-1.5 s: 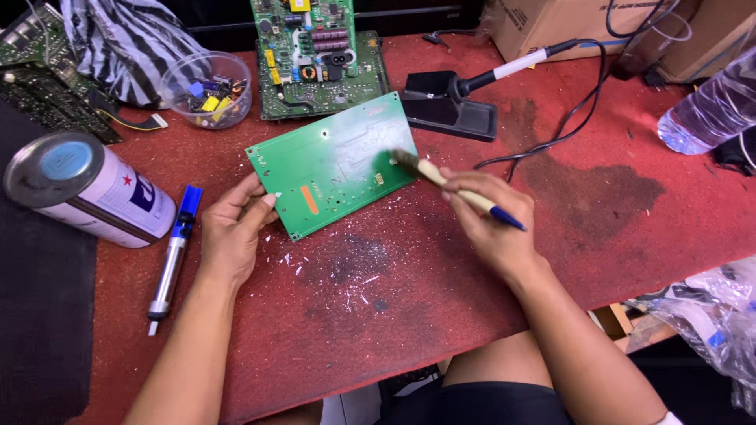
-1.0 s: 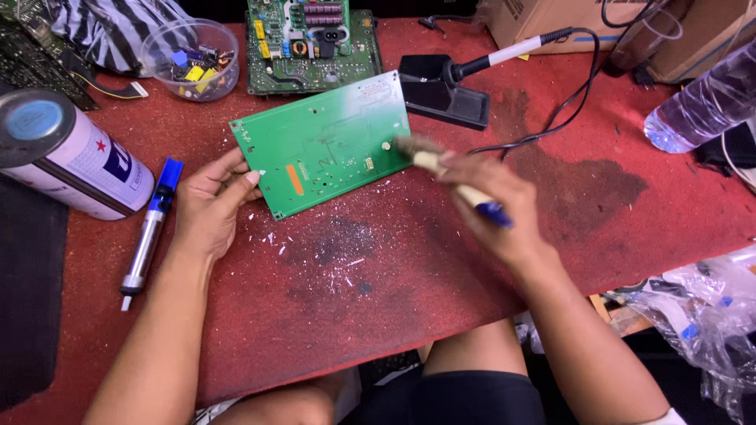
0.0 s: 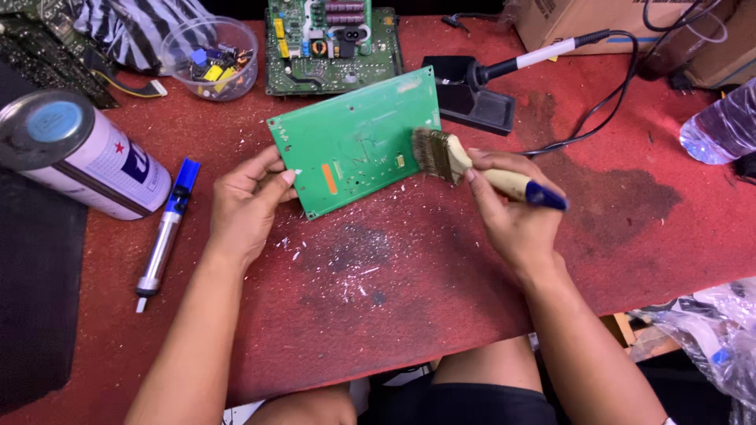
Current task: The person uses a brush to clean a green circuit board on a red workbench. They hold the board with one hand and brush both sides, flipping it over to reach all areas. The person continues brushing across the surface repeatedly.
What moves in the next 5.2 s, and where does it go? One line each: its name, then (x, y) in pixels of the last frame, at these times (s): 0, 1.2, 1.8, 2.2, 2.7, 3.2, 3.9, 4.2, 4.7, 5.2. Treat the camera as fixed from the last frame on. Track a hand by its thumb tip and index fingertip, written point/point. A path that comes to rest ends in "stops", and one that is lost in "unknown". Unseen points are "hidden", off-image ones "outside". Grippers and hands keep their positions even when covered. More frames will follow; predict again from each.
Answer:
green circuit board: (357, 142) (364, 144) (370, 179) (361, 171) (365, 180) (347, 150) (353, 147) stops
paintbrush with cream and blue handle: (487, 172) (552, 149) (510, 207) (511, 210) (513, 200) (377, 216) (358, 223) (409, 212) (405, 223) (381, 217)
left hand: (293, 176)/(287, 144) (286, 176)/(280, 148) (296, 180)/(284, 145) (289, 205)/(284, 146) (291, 178)/(295, 159) (274, 170)/(272, 148) (281, 174)/(282, 151) (285, 173)/(288, 147) (289, 174)/(293, 148) (287, 177)/(291, 153)
right hand: (468, 172)/(479, 169) (536, 147)/(551, 147) (493, 207)/(504, 209) (492, 210)/(503, 211) (493, 199)/(507, 202) (359, 222)/(365, 215) (356, 241)/(345, 234) (406, 227)/(395, 222) (410, 243)/(393, 236) (390, 237)/(371, 232)

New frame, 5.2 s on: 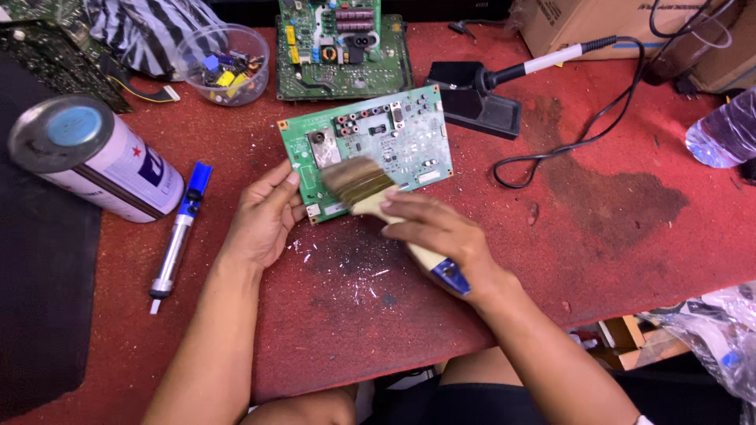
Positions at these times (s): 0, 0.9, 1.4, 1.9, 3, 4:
paintbrush with cream and blue handle: (395, 220) (404, 238) (397, 227) (440, 194) (485, 170) (417, 205)
right hand: (403, 239)/(385, 234) (395, 249)/(394, 246) (386, 240)/(385, 236) (427, 202)/(424, 198) (476, 175)/(473, 174) (406, 214)/(413, 208)

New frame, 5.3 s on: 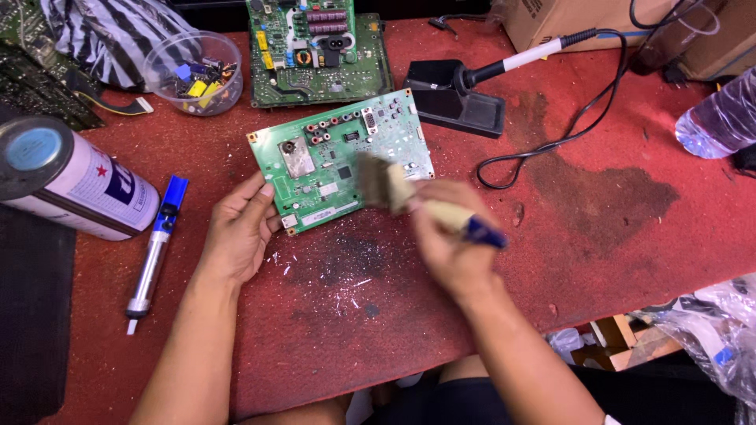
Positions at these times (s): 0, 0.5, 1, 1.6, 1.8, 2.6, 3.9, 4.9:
paintbrush with cream and blue handle: (428, 202) (402, 207) (351, 219) (368, 201) (454, 156) (484, 107) (478, 105) (470, 121)
right hand: (412, 202)/(416, 202) (388, 211)/(395, 213) (334, 227)/(337, 218) (361, 208)/(361, 207) (439, 156)/(444, 152) (466, 98)/(477, 89) (458, 105)/(465, 93) (449, 123)/(454, 112)

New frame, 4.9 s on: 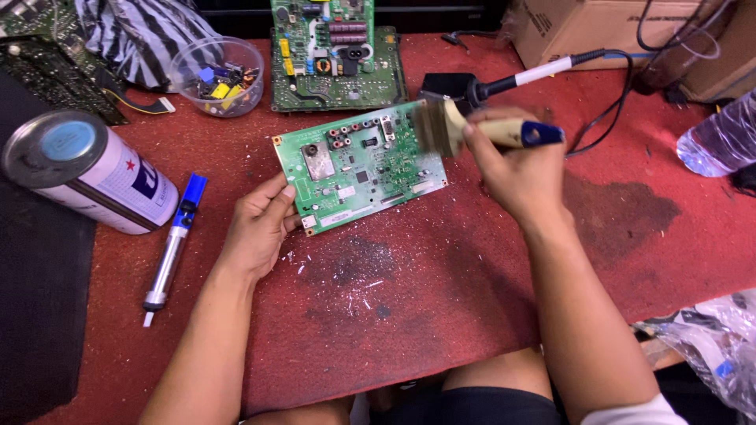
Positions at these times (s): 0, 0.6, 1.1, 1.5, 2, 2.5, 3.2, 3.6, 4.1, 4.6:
paintbrush with cream and blue handle: (486, 130) (387, 203) (396, 201) (492, 154) (461, 163) (504, 163) (492, 155) (484, 150) (471, 170) (478, 170)
right hand: (465, 132)/(470, 121) (381, 209)/(374, 201) (380, 206)/(376, 202) (471, 157)/(471, 150) (450, 162)/(453, 153) (490, 158)/(498, 156) (487, 160)/(492, 152) (497, 167)/(491, 149) (469, 169)/(467, 165) (475, 169)/(465, 167)

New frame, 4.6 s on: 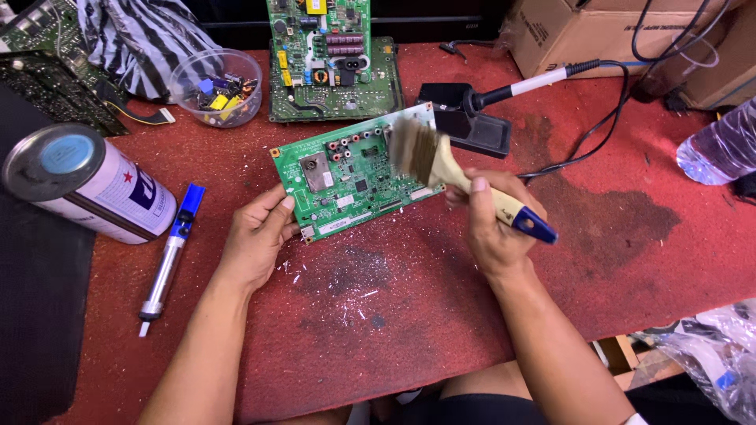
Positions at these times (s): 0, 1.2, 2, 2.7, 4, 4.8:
paintbrush with cream and blue handle: (469, 182) (460, 186) (425, 196) (375, 217) (350, 217) (395, 207)
right hand: (466, 181)/(456, 179) (460, 183)/(451, 183) (428, 199)/(418, 190) (378, 216)/(368, 211) (349, 225)/(338, 216) (392, 205)/(386, 201)

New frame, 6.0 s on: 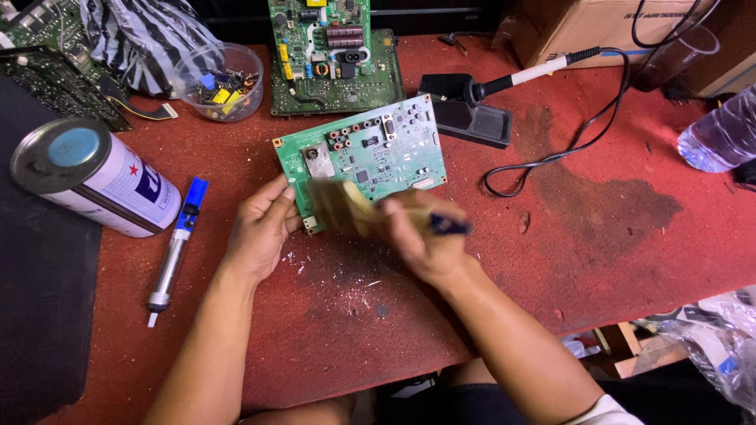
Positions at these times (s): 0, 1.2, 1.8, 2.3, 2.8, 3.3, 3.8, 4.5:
green circuit board: (363, 162) (357, 170) stops
paintbrush with cream and blue handle: (386, 215) (466, 155) (407, 179) (422, 163) (418, 163) (417, 161) (412, 163) (429, 143)
right hand: (390, 210)/(389, 207) (470, 148)/(464, 150) (401, 181)/(404, 171) (421, 167)/(421, 158) (414, 164)/(414, 155) (413, 167)/(410, 160) (408, 166)/(405, 157) (430, 154)/(432, 138)

